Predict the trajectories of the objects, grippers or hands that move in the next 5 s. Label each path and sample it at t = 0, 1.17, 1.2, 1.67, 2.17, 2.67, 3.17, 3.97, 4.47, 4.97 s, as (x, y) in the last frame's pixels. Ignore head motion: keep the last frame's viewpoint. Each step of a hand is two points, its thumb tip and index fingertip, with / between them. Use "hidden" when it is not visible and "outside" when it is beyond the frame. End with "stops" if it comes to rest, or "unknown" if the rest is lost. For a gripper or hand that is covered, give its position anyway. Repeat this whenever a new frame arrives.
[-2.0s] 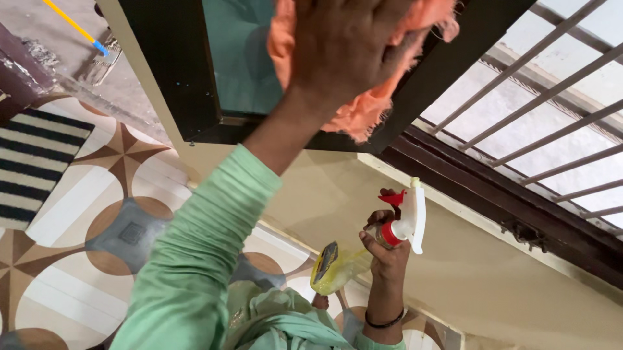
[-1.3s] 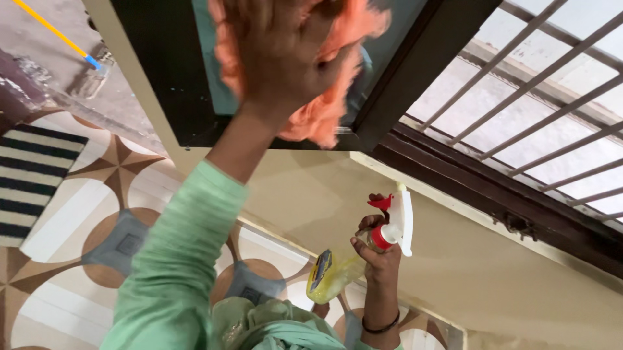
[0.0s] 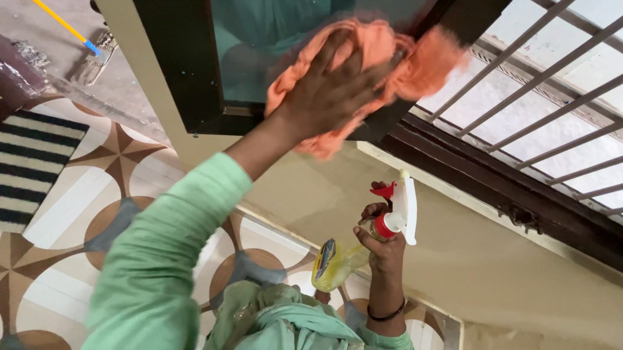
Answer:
orange cloth: (355, 78) (355, 84) (346, 92) (335, 71) (302, 68) (259, 65) (300, 86) (307, 122) (315, 115) (309, 122)
yellow spray bottle with white and red trigger head: (370, 238) (367, 234) (366, 235) (364, 237) (365, 233) (368, 234) (361, 236) (332, 194) (295, 167) (257, 180)
left hand: (362, 100)/(377, 79) (359, 99)/(384, 82) (352, 108)/(378, 92) (347, 88)/(369, 74) unknown
right hand: (354, 233)/(379, 193) (351, 232)/(370, 200) (352, 233)/(372, 198) (351, 234)/(374, 192) (351, 229)/(376, 189) (351, 233)/(372, 189) (344, 234)/(359, 192) (307, 198)/(328, 146) (279, 150)/(308, 113) (289, 177)/(280, 137)

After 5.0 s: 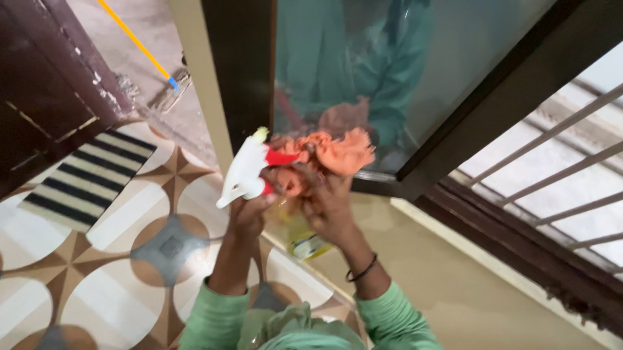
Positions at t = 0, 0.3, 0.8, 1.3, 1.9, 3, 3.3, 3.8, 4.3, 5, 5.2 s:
orange cloth: (326, 156) (316, 171) (387, 177) (337, 172) (435, 167) (326, 192) (394, 192) (337, 179) (404, 189) (391, 186) (387, 187)
yellow spray bottle with white and red trigger head: (273, 199) (244, 207) (239, 186) (243, 185) (253, 184) (248, 194) (247, 192) (255, 189) (262, 194) (257, 191) (257, 191)
left hand: (279, 198)/(281, 168) (252, 213)/(247, 159) (244, 194)/(234, 124) (241, 192)/(254, 118) (257, 186)/(243, 114) (247, 197)/(247, 136) (247, 194)/(247, 132) (261, 193)/(256, 136) (264, 194)/(261, 138) (260, 191)/(273, 148) (260, 192)/(274, 156)
right hand: (303, 202)/(298, 165) (299, 209)/(284, 183) (365, 171)/(392, 162) (288, 193)/(315, 166) (424, 173)/(464, 178) (287, 204)/(294, 193) (354, 197)/(377, 188) (292, 194)/(307, 178) (365, 186)/(384, 181) (351, 193)/(372, 180) (349, 194)/(371, 182)

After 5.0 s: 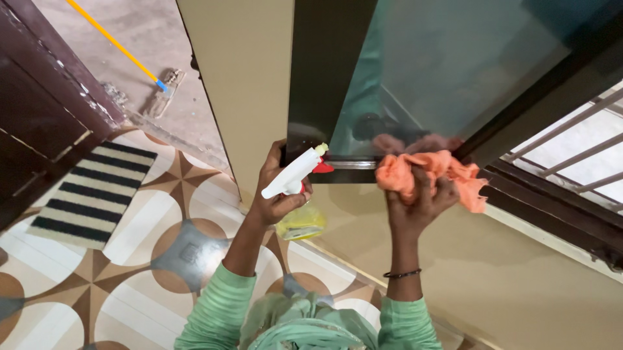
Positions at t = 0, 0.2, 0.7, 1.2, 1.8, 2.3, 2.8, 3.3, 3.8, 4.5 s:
orange cloth: (430, 173) (425, 175) (405, 173) (374, 182) (438, 175) (364, 179) (521, 108) (451, 165) (467, 69) (433, 157)
left hand: (300, 196)/(308, 150) (301, 197)/(309, 158) (300, 199)/(312, 178) (307, 203)/(315, 174) (297, 193)/(295, 141) (296, 196)/(292, 140) (289, 195)/(282, 141) (290, 198)/(278, 147) (290, 192)/(280, 143) (297, 193)/(289, 142)
right hand: (387, 184)/(410, 169) (384, 185)/(408, 171) (369, 183)/(393, 167) (346, 192)/(364, 172) (416, 177)/(432, 167) (337, 193)/(346, 174) (498, 103)/(562, 79) (413, 162)/(465, 154) (394, 117)/(435, 63) (388, 163)/(426, 143)

